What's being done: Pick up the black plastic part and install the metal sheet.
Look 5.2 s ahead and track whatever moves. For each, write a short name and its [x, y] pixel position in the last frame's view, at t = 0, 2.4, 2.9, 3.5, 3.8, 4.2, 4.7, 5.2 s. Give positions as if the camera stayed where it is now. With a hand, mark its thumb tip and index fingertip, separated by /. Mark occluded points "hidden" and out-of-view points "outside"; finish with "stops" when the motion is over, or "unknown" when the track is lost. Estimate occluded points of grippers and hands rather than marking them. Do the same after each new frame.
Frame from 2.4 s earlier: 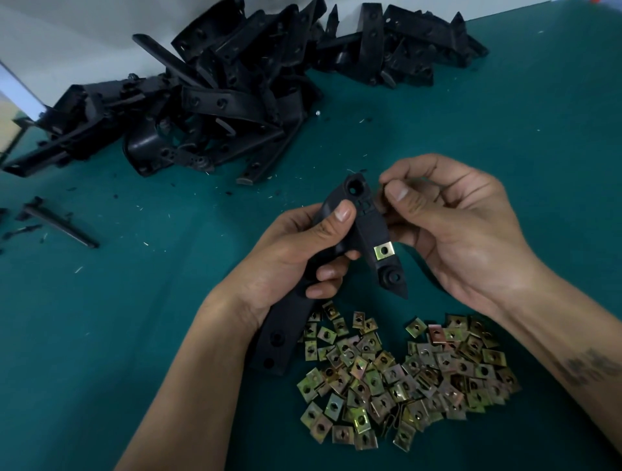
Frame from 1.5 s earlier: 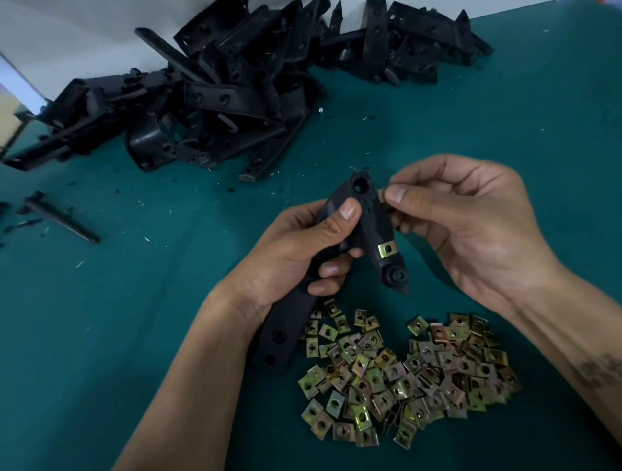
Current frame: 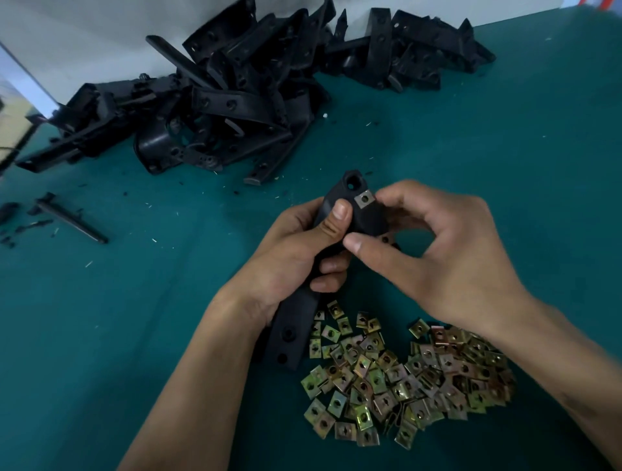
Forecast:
black plastic bracket: [294, 138] [294, 138] [273, 145] [270, 146] [266, 148] [275, 133] [289, 173] [293, 188]
left hand: [351, 204]/[366, 229] [307, 194]/[325, 190] [314, 182]/[326, 186] [319, 183]/[330, 185] [319, 187]/[330, 185] [322, 184]/[328, 180] [335, 155]/[335, 142] [343, 178]/[337, 181]
right hand: [347, 235]/[360, 216] [592, 176]/[576, 196] [271, 147]/[286, 147] [276, 150]/[293, 140] [268, 145]/[285, 109] [294, 119]/[287, 92] [349, 166]/[357, 173] [415, 272]/[408, 250]

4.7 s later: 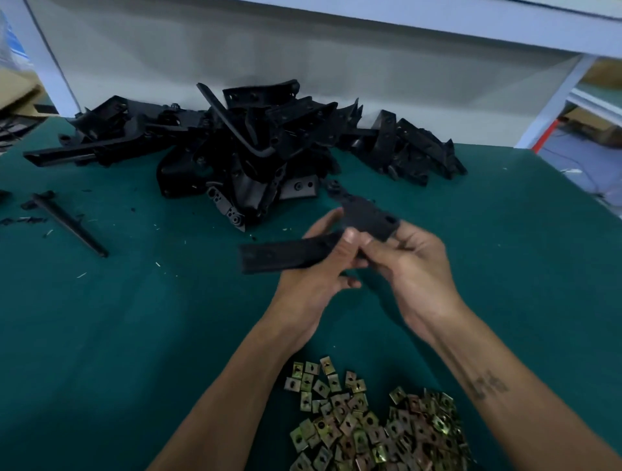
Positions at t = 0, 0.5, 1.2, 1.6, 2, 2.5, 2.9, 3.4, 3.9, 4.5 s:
black plastic bracket: [326, 245] [328, 259] [358, 266] [348, 262] [332, 249] [341, 256] [344, 260] [346, 261] [330, 257] [334, 258]
brass-colored metal clip: hidden hidden [448, 402] [471, 394] [415, 330] [394, 274] [395, 270] [389, 274] [370, 257] [378, 269]
left hand: [356, 233]/[350, 217] [353, 249]/[348, 251] [381, 273]/[378, 265] [382, 272]/[371, 265] [366, 253]/[365, 251] [366, 260]/[371, 259] [365, 263]/[369, 252] [364, 266]/[369, 257] [354, 249]/[358, 249] [356, 235]/[373, 244]
right hand: [359, 240]/[364, 246] [400, 342]/[397, 322] [441, 413]/[445, 400] [454, 375]/[463, 376] [414, 335]/[401, 325] [401, 279]/[400, 270] [401, 279]/[403, 266] [395, 284]/[400, 275] [389, 309]/[383, 288] [401, 365]/[406, 359]

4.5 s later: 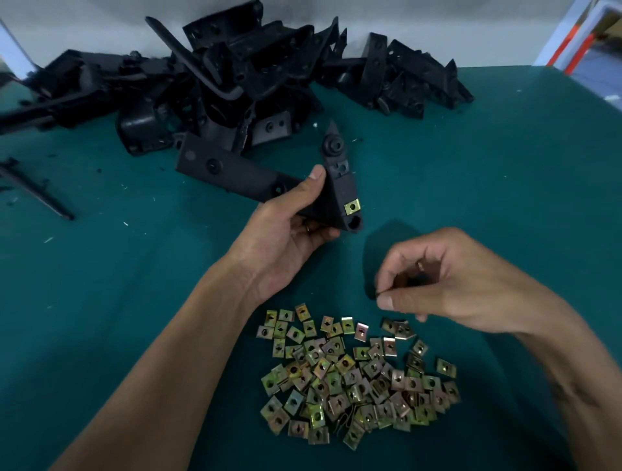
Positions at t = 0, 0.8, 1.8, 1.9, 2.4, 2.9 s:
black plastic bracket: [277, 186] [285, 190] [296, 191] stops
brass-colored metal clip: [352, 207] [356, 220] [362, 233] [359, 227] stops
brass-colored metal clip: [380, 294] [379, 198] [378, 193] [379, 193] [374, 192] [376, 188]
left hand: [323, 170]/[344, 179] [329, 174]/[345, 192] [346, 189]/[352, 205] [343, 187]/[345, 203] stops
right hand: [379, 306]/[384, 300] [384, 199]/[379, 190] [374, 197]/[398, 151] [380, 195]/[403, 152] [379, 192]/[402, 164] [382, 192]/[402, 170]

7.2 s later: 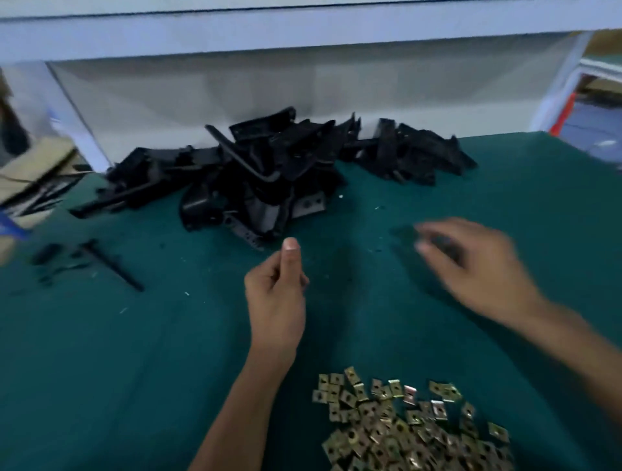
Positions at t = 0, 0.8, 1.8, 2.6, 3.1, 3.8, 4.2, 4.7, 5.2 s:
black plastic bracket: [307, 204] [305, 201] [371, 197] [332, 337] [322, 296] [355, 294] [358, 302] stops
copper-colored metal clip: [409, 395] [409, 395] [409, 395] [409, 395] [409, 396] [409, 274] [415, 266] [409, 274] [397, 283]
left hand: [289, 239]/[292, 286] [306, 258]/[318, 270] [339, 250]/[345, 238] [353, 276]/[373, 273] [321, 250]/[342, 252] [353, 285]/[347, 296] [369, 282]/[344, 310] [372, 280]/[345, 303] [377, 285]/[356, 287]
right hand: [417, 240]/[414, 229] [300, 222]/[299, 199] [383, 248]/[380, 249] [415, 402]/[399, 376] [412, 401]/[417, 398] [399, 281]/[397, 271] [410, 275]/[405, 267] [410, 279]/[401, 257] [400, 285]/[402, 270]

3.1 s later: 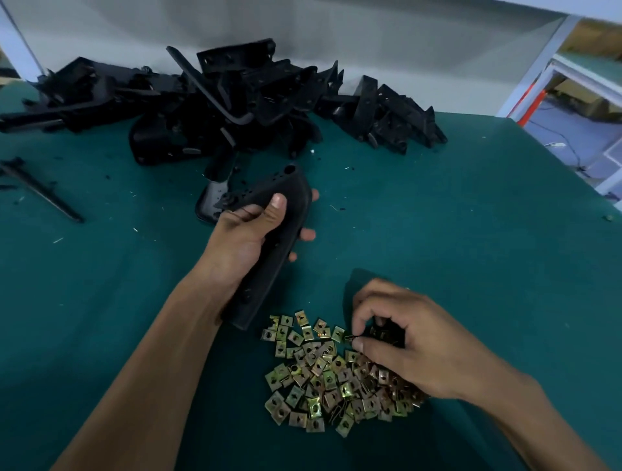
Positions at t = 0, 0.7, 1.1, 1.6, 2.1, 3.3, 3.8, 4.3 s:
black plastic bracket: [280, 238] [314, 239] [315, 246] [312, 244] [314, 245] [314, 242] [315, 245] [316, 247]
copper-colored metal clip: [351, 338] [367, 228] [375, 223] [367, 231] [356, 238] [345, 242] stops
brass-colored metal clip: hidden [389, 335] [389, 335] [389, 335] [389, 335] [389, 335] [389, 332] [417, 303]
left hand: [285, 197]/[306, 202] [313, 233]/[306, 246] [329, 233]/[301, 257] [332, 231]/[304, 253] [336, 237]/[316, 240] [331, 231]/[303, 247] [322, 224]/[305, 250] [322, 223]/[303, 252]
right hand: [353, 342]/[358, 340] [358, 235]/[357, 224] [369, 232]/[365, 223] [368, 235]/[362, 214] [357, 240]/[361, 225] [383, 303]/[372, 284] [383, 343]/[391, 338] [421, 308]/[411, 290]

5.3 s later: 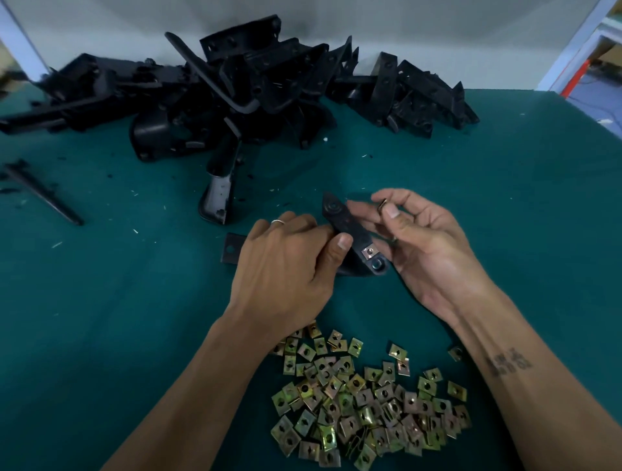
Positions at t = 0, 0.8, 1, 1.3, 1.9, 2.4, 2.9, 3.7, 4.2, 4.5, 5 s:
black plastic bracket: [332, 248] [332, 251] [333, 251] [331, 250] [332, 251] [335, 251] [336, 251] [338, 250] [338, 250] [338, 250] [322, 230]
copper-colored metal clip: [370, 252] [372, 253] [373, 252] [372, 250] [372, 253] [372, 255] [373, 256] [375, 258] [376, 258] [376, 260] [361, 227]
brass-colored metal clip: [383, 206] [361, 212] [364, 212] [371, 207] [359, 218] [360, 214] [362, 216] [356, 224] [365, 217] [359, 222] [331, 204]
left hand: [341, 229]/[322, 256] [344, 231]/[322, 255] [345, 232]/[325, 252] [342, 230]/[323, 253] [343, 231]/[327, 249] [344, 232]/[325, 252] [347, 234]/[325, 252] [348, 233]/[330, 248] [348, 233]/[331, 247] [348, 237]/[329, 249] [326, 214]/[309, 246]
right hand: [383, 206]/[375, 201] [361, 217]/[369, 214] [368, 217]/[373, 211] [375, 217]/[372, 197] [363, 222]/[361, 202] [362, 217]/[367, 214] [363, 216]/[369, 219] [361, 218]/[362, 218] [368, 213]/[370, 215] [365, 217]/[369, 220] [461, 205]/[437, 202]

